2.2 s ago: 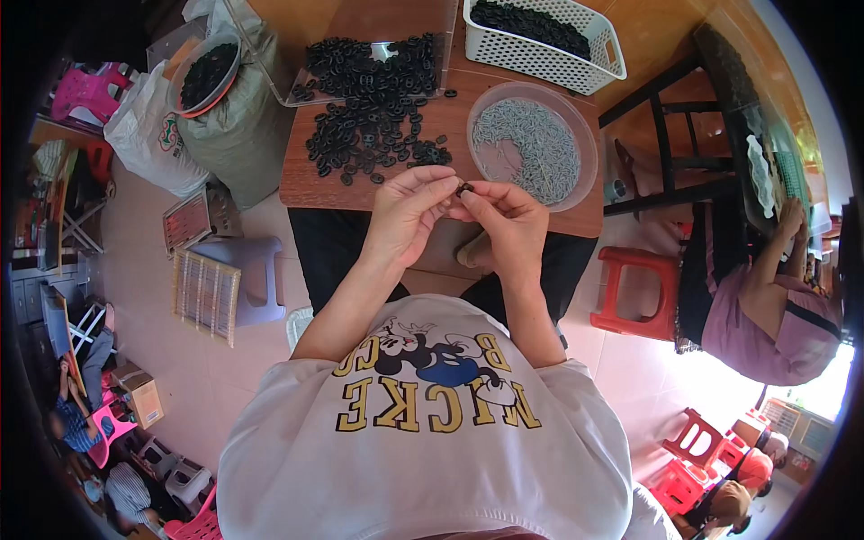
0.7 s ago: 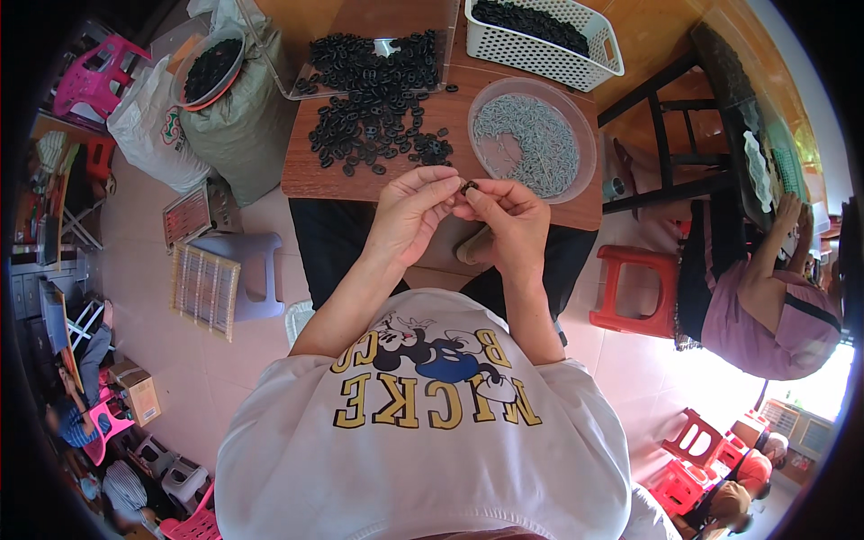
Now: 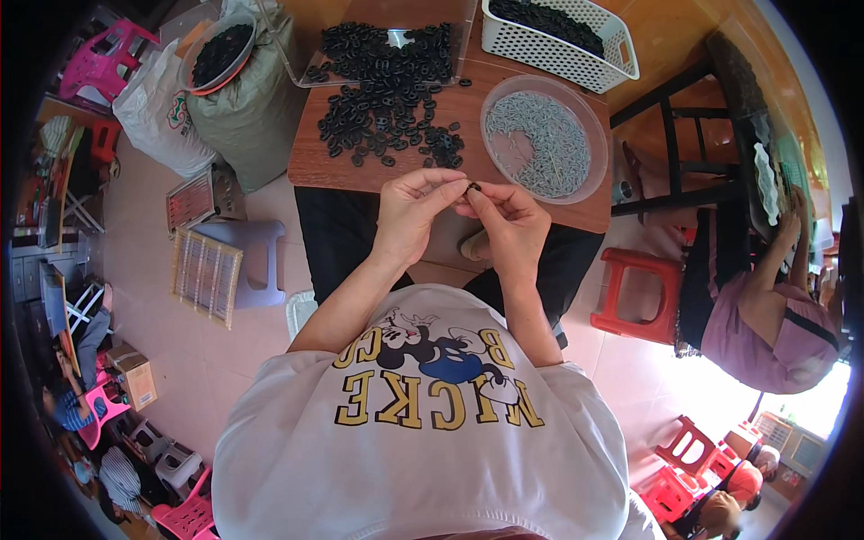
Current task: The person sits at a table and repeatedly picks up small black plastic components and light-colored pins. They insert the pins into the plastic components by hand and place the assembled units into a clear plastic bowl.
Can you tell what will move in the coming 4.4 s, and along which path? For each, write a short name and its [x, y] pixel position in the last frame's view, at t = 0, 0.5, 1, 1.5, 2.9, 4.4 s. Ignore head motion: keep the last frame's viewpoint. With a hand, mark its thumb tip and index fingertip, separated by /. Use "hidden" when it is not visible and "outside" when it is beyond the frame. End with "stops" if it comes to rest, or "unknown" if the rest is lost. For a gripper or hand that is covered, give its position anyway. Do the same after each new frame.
black oval plastic piece: [474, 188] [461, 207] [451, 205] [451, 184] [438, 174] hidden
small silver pin: hidden [456, 204] [444, 203] [448, 178] hidden hidden
left hand: [458, 188]/[460, 177] [448, 206]/[447, 185] [418, 198]/[417, 182] [390, 172]/[395, 155] [431, 189]/[432, 164] [355, 168]/[348, 159]
right hand: [476, 194]/[474, 188] [464, 214]/[464, 209] [456, 209]/[457, 207] [456, 186]/[455, 178] [444, 184]/[442, 161] [580, 37]/[585, 30]

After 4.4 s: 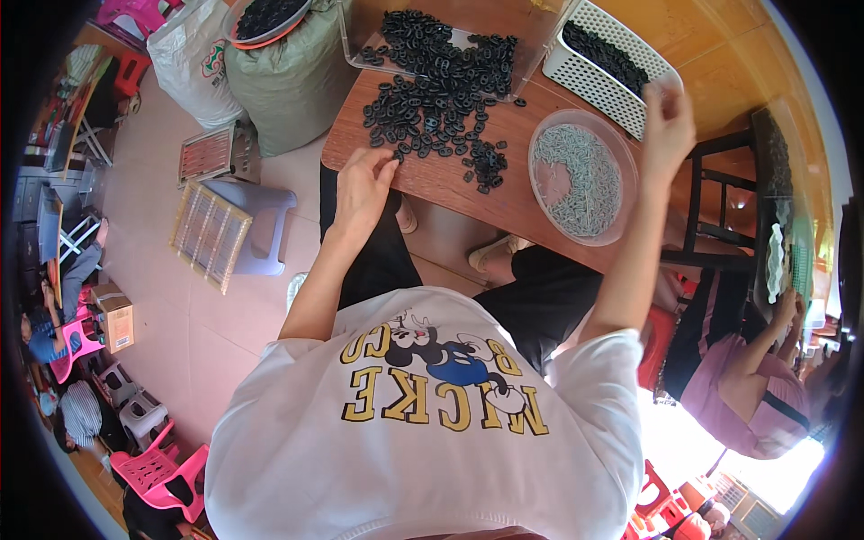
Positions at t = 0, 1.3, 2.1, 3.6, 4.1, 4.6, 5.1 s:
black oval plastic piece: [398, 155] [538, 241] [564, 224] [520, 209] [511, 207] [499, 214] [481, 204]
small silver pin: hidden hidden [546, 194] [517, 204] hidden hidden hidden
left hand: [397, 163]/[391, 152] [560, 187]/[565, 183] [537, 191]/[541, 190] [508, 206]/[510, 193] [498, 201]/[500, 178] [490, 209]/[492, 181] [444, 180]/[445, 159]
right hand: [651, 95]/[658, 89] [533, 251]/[538, 237] [569, 232]/[566, 219] [522, 217]/[523, 211] [515, 218]/[518, 210] [504, 218]/[504, 213] [486, 212]/[487, 202]

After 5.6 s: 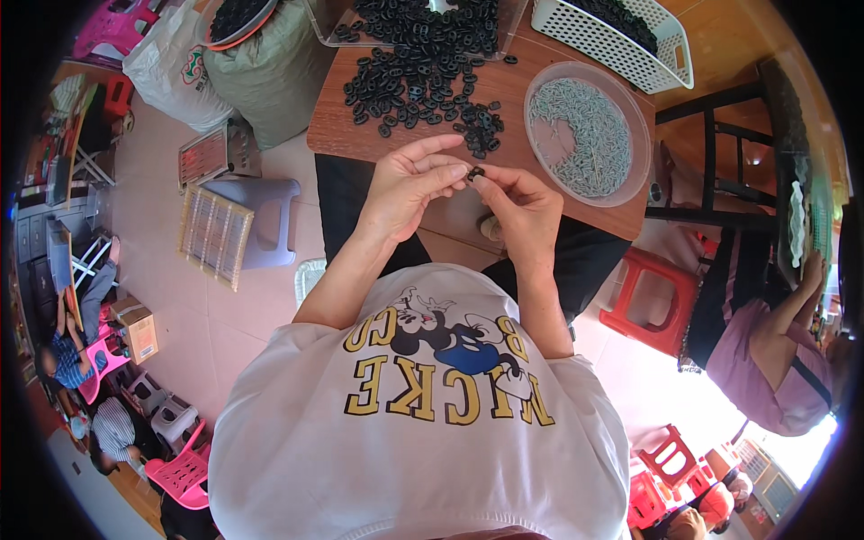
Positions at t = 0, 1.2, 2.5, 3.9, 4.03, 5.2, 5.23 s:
black oval plastic piece: [477, 173] [475, 185] [525, 184] [508, 176] stops
black oval plastic piece: hidden hidden [497, 150] [515, 157] [515, 158] [508, 174] [507, 175]
left hand: [457, 167]/[457, 139] [462, 181]/[462, 145] [488, 153]/[497, 139] [500, 156]/[507, 147] [500, 157]/[507, 149] [503, 187]/[506, 164] [502, 189]/[506, 165]
right hand: [480, 183]/[481, 172] [480, 196]/[483, 188] [528, 193]/[530, 184] [517, 182]/[517, 175] [518, 181]/[518, 175] [515, 186]/[521, 163] [513, 187]/[520, 163]

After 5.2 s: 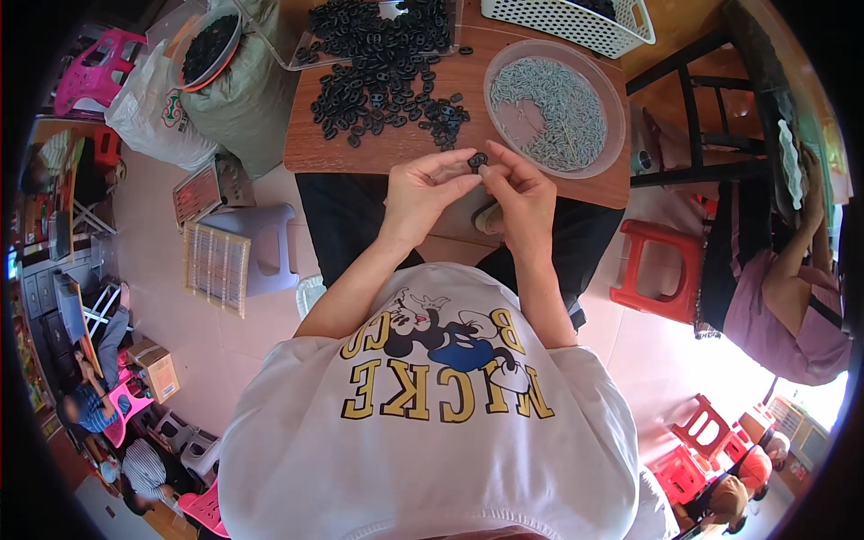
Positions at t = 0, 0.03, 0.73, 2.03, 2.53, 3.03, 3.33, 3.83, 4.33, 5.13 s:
black oval plastic piece: hidden hidden hidden [362, 147] [411, 145] [506, 187] [537, 201] [558, 186] [525, 159] [498, 158]
small silver pin: hidden hidden hidden hidden hidden hidden hidden [521, 115] [506, 150] [491, 155]
left hand: [472, 174]/[473, 152] [472, 176]/[472, 152] [459, 182]/[464, 161] [363, 151]/[354, 146] [408, 154]/[402, 141] [501, 118]/[501, 112] [511, 114]/[507, 110] [519, 108]/[518, 106] [488, 147]/[497, 141] [477, 153]/[483, 139]
right hand: [484, 171]/[488, 148] [483, 172]/[487, 148] [476, 181]/[476, 163] [455, 124]/[465, 117] [450, 117]/[452, 110] [510, 187]/[507, 183] [541, 204]/[536, 198] [561, 189]/[559, 177] [525, 168]/[521, 152] [501, 167]/[499, 155]

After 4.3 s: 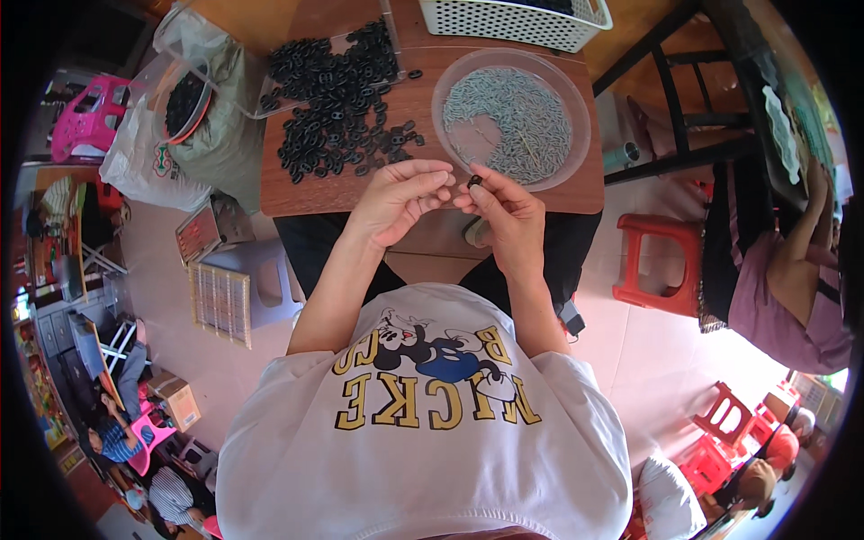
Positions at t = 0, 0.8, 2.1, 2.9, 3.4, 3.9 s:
black oval plastic piece: [475, 181] [445, 185] [433, 218] [411, 199] stops
black oval plastic piece: hidden hidden [360, 171] [361, 174] [386, 184] [391, 184]
small silver pin: [455, 174] [439, 183] [426, 218] [404, 198] hidden hidden
left hand: [436, 174]/[446, 166] [425, 183]/[431, 167] [413, 214]/[413, 194] [365, 182]/[363, 170] [378, 188]/[384, 177] [388, 192]/[390, 180]
right hand: [476, 190]/[471, 174] [448, 194]/[447, 182] [437, 224]/[439, 218] [413, 206]/[413, 194] [407, 200]/[409, 191] [408, 200]/[411, 192]

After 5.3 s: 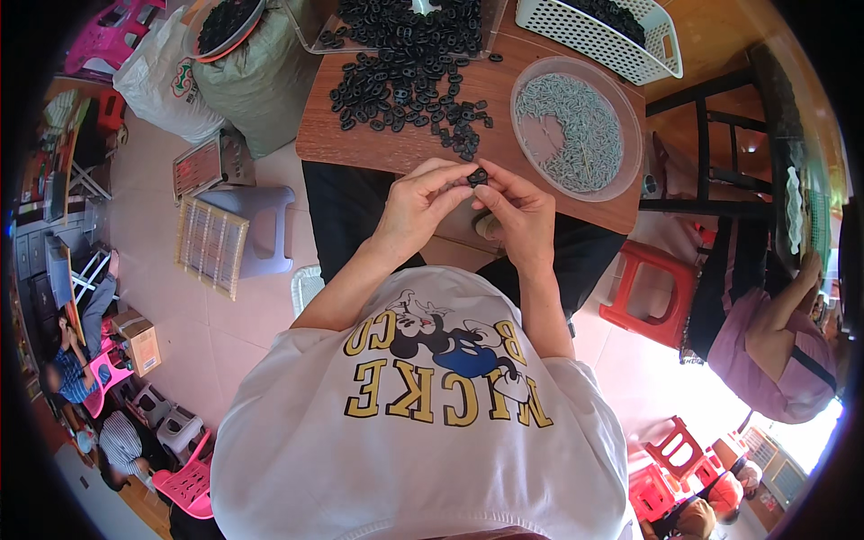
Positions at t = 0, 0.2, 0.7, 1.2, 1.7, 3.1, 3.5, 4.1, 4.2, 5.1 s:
black oval plastic piece: hidden hidden hidden hidden hidden hidden [480, 227] [504, 238] [506, 238] [518, 174]
left hand: [465, 194]/[474, 168] [465, 193]/[475, 167] [459, 192]/[471, 168] [460, 192]/[471, 167] [453, 180]/[459, 163] [425, 194]/[432, 184] [486, 134]/[490, 121] [520, 112]/[523, 108] [520, 111]/[523, 107] [487, 155]/[496, 157]
right hand: [481, 190]/[482, 163] [481, 190]/[483, 165] [479, 191]/[478, 171] [478, 191]/[479, 172] [466, 189]/[469, 167] [496, 126]/[496, 121] [480, 235]/[481, 223] [506, 245]/[504, 233] [508, 245]/[506, 233] [521, 181]/[520, 166]

